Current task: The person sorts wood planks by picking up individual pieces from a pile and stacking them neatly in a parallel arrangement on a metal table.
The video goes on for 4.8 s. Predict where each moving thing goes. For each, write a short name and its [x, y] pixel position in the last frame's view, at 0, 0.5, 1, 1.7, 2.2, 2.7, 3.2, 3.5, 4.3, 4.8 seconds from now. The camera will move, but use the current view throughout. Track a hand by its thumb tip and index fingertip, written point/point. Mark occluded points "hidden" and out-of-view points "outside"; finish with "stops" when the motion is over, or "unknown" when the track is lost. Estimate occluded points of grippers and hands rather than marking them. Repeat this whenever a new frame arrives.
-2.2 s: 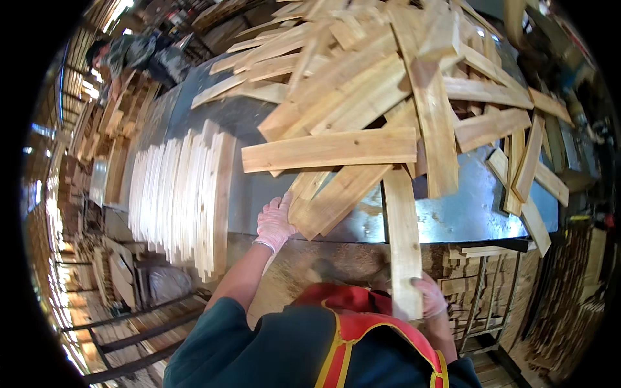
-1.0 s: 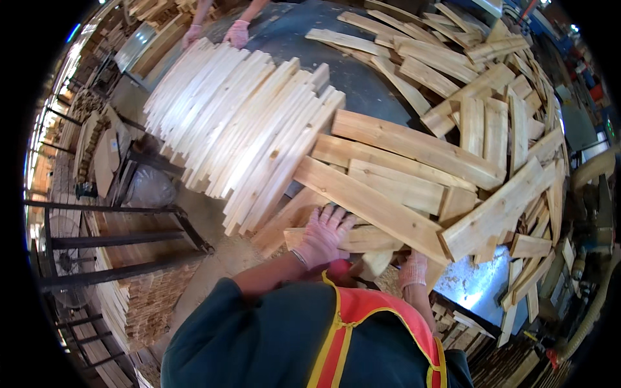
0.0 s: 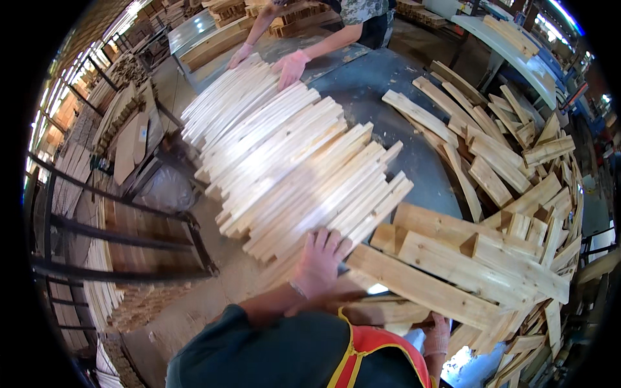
tan wood plank: [422, 287] [422, 287] [402, 221] [388, 130] [388, 130] [388, 130] [388, 130] [324, 132] [355, 177] [353, 196]
pale knotted wood plank: [466, 272] [466, 272] [449, 195] [400, 139] [410, 138] [384, 151] [383, 175] [371, 191] [364, 193] [373, 203]
golden wood plank: hidden hidden hidden [453, 279] [457, 274] [391, 195] [385, 219] [393, 225] [389, 199] [382, 218]
left hand: [338, 265]/[349, 241] [354, 263]/[347, 237] [314, 225]/[322, 204] [271, 165]/[279, 141] [359, 151]/[371, 120] [335, 179]/[336, 142] [344, 235]/[341, 213] [332, 203]/[339, 167] [345, 183]/[351, 185] [348, 190]/[356, 198]
right hand: [436, 312]/[438, 307] [435, 312]/[439, 308] [390, 250]/[394, 245] [386, 218]/[404, 217] [412, 294]/[444, 293] [378, 209]/[378, 203] [375, 233]/[386, 231] [374, 250]/[398, 241] [398, 208]/[386, 212] [389, 223]/[389, 215]

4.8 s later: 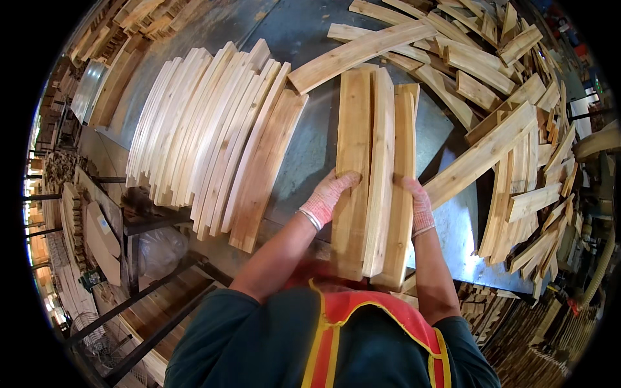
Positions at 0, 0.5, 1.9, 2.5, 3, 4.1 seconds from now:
tan wood plank: [353, 170] [326, 152] [326, 152] [326, 152] [331, 154] [338, 168]
pale knotted wood plank: [380, 170] [350, 165] [262, 138] hidden hidden hidden
golden wood plank: [400, 184] [363, 164] [291, 141] hidden hidden hidden
knotted wood plank: [480, 155] [480, 155] [480, 155] [473, 147] [367, 180] [342, 166]
left hand: [346, 166]/[354, 166] [345, 223]/[337, 195] [270, 214]/[241, 175] [276, 211]/[251, 174] [319, 239]/[310, 202] [279, 229]/[263, 219]
right hand: [403, 180]/[395, 167] [344, 182]/[381, 154] [273, 199]/[291, 158] [458, 161]/[464, 156] [370, 187]/[374, 172] [328, 190]/[353, 163]

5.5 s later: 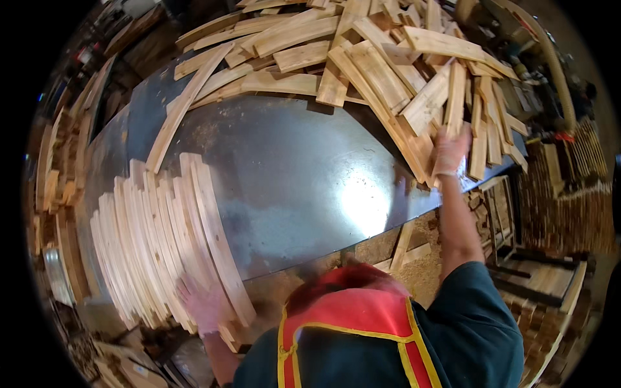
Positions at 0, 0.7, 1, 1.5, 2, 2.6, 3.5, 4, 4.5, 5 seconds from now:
bunch of wood planks: [454, 102] [358, 201] [255, 227] [250, 233] [233, 237] hidden hidden hidden hidden hidden
ink-marked wood planks: hidden hidden [366, 144] [366, 144] [366, 144] [366, 144] [283, 207] [227, 226] hidden hidden
pair of wood planks: hidden hidden hidden hidden hidden [468, 111] [322, 166] [239, 223] hidden hidden
wide knotted wood plank: hidden hidden hidden hidden hidden [417, 113] [417, 113] [417, 113] [410, 123] [385, 112]
left hand: [216, 285]/[183, 274] [236, 264]/[205, 261] [274, 260]/[255, 256] [242, 280]/[210, 271] [230, 298]/[208, 280] [306, 226]/[284, 197] [297, 242]/[282, 235] [256, 251]/[229, 238] [344, 122]/[326, 84] [345, 199]/[312, 170]
right hand: [433, 130]/[457, 125] [352, 239]/[349, 211] [272, 232]/[276, 209] [266, 224]/[272, 185] [248, 242]/[264, 198] [448, 135]/[462, 128] [332, 213]/[341, 178] [277, 241]/[268, 213] [438, 119]/[436, 120] [377, 130]/[376, 127]

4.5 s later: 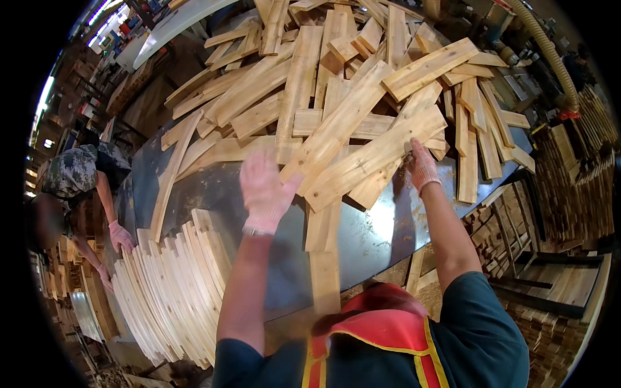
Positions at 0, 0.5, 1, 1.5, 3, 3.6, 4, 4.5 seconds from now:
wide knotted wood plank: [376, 157] [322, 169] [245, 262] [220, 276] hidden hidden hidden hidden
light wood plank: hidden [223, 287] [223, 287] [223, 287] [190, 322] hidden hidden hidden
yellowish wood plank: [430, 69] [430, 69] [430, 69] [398, 202] [337, 188] [273, 225] hidden hidden
brown wood plank: hidden hidden [295, 269] [295, 269] [295, 269] [321, 285] [306, 202] [235, 256]
left hand: [298, 181]/[269, 150] [317, 253]/[284, 229] [282, 312]/[260, 300] [278, 303]/[250, 286] [276, 300]/[251, 287] [286, 300]/[260, 285] [286, 298]/[262, 284] [282, 282]/[273, 277]
right hand: [411, 142]/[412, 141] [334, 180]/[340, 172] [271, 294]/[277, 270] [339, 235]/[332, 207] [317, 229]/[317, 208] [351, 278]/[329, 269] [320, 204]/[319, 192] [260, 264]/[268, 255]

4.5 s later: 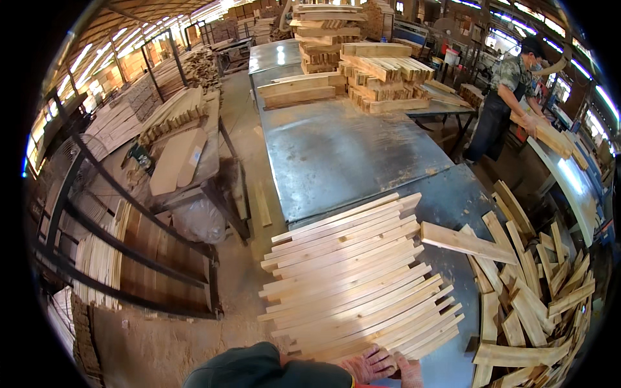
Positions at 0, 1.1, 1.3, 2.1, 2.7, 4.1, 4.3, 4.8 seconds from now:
bundle of wood planks: hidden outside outside [415, 380] [367, 286] hidden hidden hidden
wide tan wood plank: hidden hidden hidden hidden hidden [399, 284] [387, 271] [323, 211]
light wood plank: hidden hidden hidden hidden hidden [388, 324] [380, 312] [366, 300]
left hand: [370, 361]/[376, 354] [358, 317]/[383, 300] outside/[427, 371] [361, 366]/[382, 348] [316, 339]/[323, 301] [360, 322]/[376, 311] [350, 286]/[369, 266] [309, 238]/[321, 217]
right hand: [399, 353]/[399, 351] outside outside [382, 383]/[398, 384] [344, 305]/[362, 305] [402, 330]/[387, 314] [404, 315]/[391, 302] [381, 301]/[378, 293]

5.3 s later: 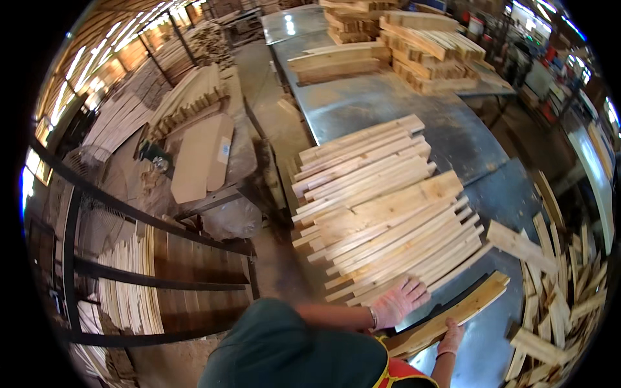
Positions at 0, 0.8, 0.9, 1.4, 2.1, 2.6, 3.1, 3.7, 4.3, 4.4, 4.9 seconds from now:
long tan wood plank: [522, 248] [518, 240] [524, 231] [442, 297] hidden hidden hidden hidden hidden hidden hidden
light wood plank: [448, 318] [457, 266] [454, 265] [450, 265] hidden hidden hidden hidden hidden hidden hidden
dark-grained wood plank: hidden hidden hidden hidden outside outside [469, 352] [440, 307] [480, 335] [480, 333] [452, 308]
light wood plank: hidden hidden hidden hidden hidden hidden hidden outside [485, 378] [474, 361] [487, 329]
left hand: [409, 299]/[422, 285] [423, 293]/[443, 278] [422, 296]/[441, 278] [435, 299]/[440, 273] [463, 330]/[483, 312] outside/[480, 370] [414, 349]/[429, 335] [415, 330]/[410, 317] [445, 344]/[467, 355] [444, 345]/[468, 356] [426, 341]/[450, 355]
right hand: [446, 316]/[454, 308] [520, 234]/[515, 229] [525, 233]/[519, 228] [417, 315]/[421, 306] outside outside [472, 354]/[475, 348] [469, 360]/[479, 350] [478, 369]/[475, 362] [472, 349]/[468, 346] [463, 319]/[455, 302]

